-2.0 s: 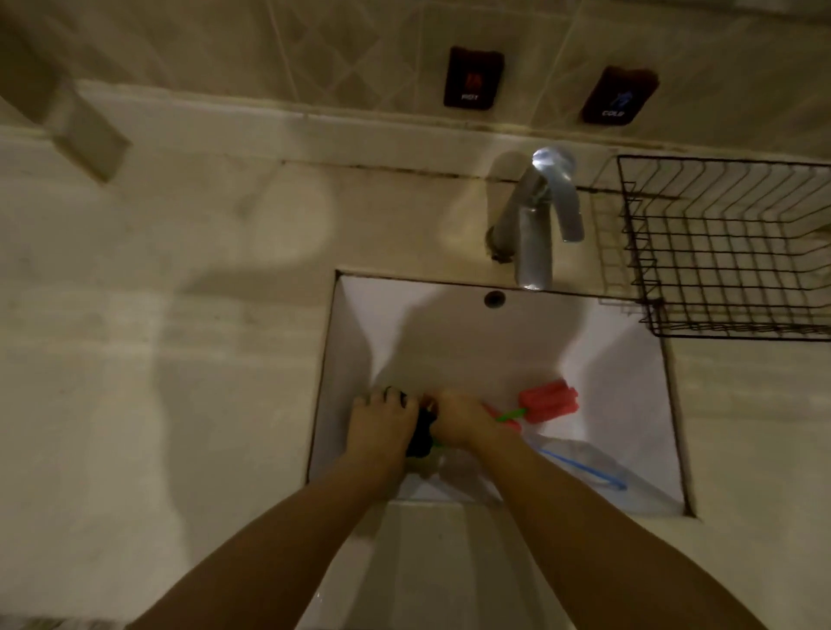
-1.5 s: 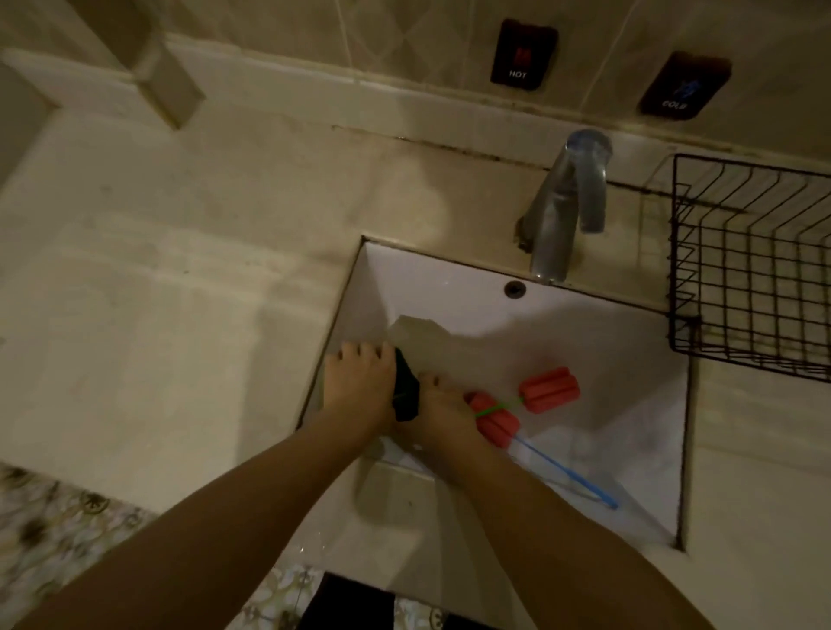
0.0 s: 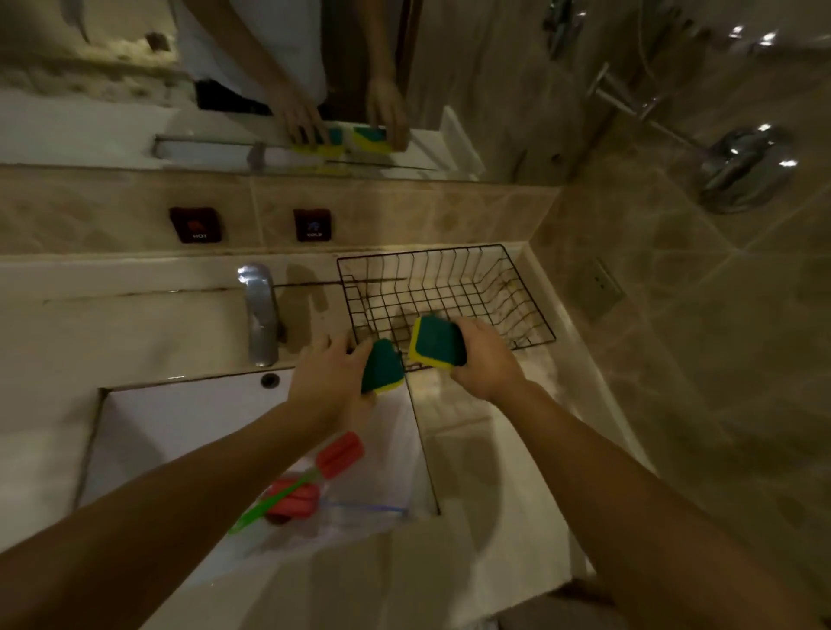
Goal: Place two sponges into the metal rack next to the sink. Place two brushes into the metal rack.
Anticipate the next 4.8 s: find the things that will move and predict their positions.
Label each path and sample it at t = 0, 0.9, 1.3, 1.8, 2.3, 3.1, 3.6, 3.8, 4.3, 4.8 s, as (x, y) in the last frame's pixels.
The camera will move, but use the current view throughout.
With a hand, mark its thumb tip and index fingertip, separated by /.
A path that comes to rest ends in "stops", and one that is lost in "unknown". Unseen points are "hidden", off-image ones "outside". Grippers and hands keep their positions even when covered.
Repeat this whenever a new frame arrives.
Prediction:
green and yellow sponge: (379, 368) (402, 335) (402, 336) (407, 295) (400, 285) (396, 286) stops
green and yellow sponge: (438, 342) (384, 299) (384, 298) (390, 303) (395, 308) stops
left hand: (377, 389)/(372, 334) (402, 355)/(396, 313) (403, 352)/(397, 315) (411, 315)/(406, 276) (401, 300)/(400, 259) (379, 302)/(382, 264) (355, 343)/(350, 320) (311, 420)/(317, 410) (215, 535)/(215, 518) (264, 508)/(267, 502)
right hand: (452, 368)/(449, 327) (398, 303)/(390, 288) (401, 312)/(386, 275) (457, 348)/(445, 308) (455, 353)/(442, 313) (455, 351)/(441, 312) (442, 321)/(443, 303) (403, 353)/(398, 358) (349, 512)/(345, 508) (352, 515)/(348, 507)

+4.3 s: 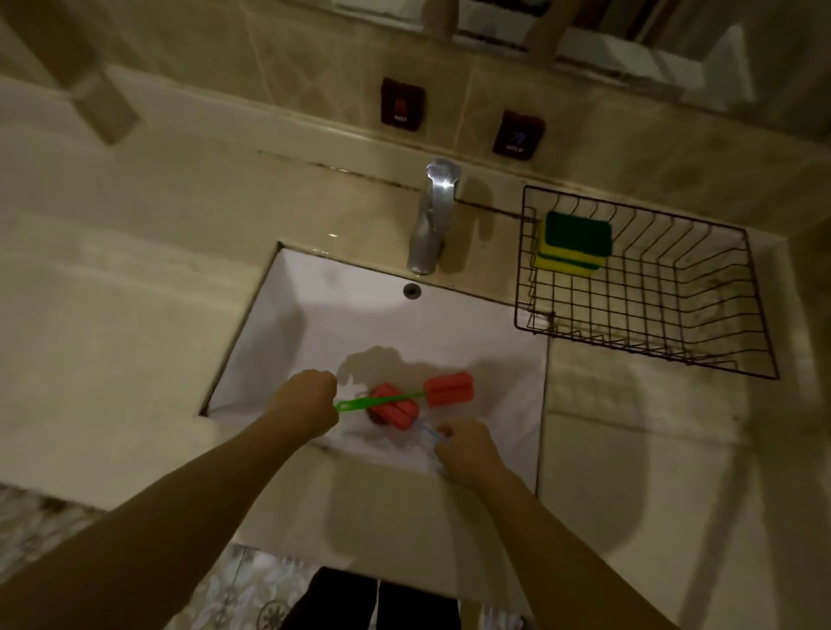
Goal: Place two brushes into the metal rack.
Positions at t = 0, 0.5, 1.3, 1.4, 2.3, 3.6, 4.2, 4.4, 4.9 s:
red sponge brush with green handle: (406, 396) (416, 396) (404, 376) (411, 374) (541, 330) (565, 287) (572, 307) (591, 316) (606, 323)
red sponge brush with blue handle: (421, 423) (424, 428) (422, 417) (423, 425) (617, 348) (615, 293) (597, 292) (594, 294) (590, 299)
left hand: (327, 407)/(330, 393) (369, 404)/(373, 400) (379, 444)/(389, 447) (389, 453)/(400, 446) (544, 415)/(548, 399) (619, 335)/(616, 325) (648, 345)/(632, 344) (680, 346)/(667, 349) (695, 316)/(691, 322)
right hand: (443, 448)/(439, 442) (442, 451)/(439, 442) (432, 464)/(428, 451) (428, 475)/(422, 461) (601, 414)/(607, 388) (661, 315)/(646, 306) (639, 298)/(646, 306) (636, 299)/(638, 300) (638, 283)/(639, 285)

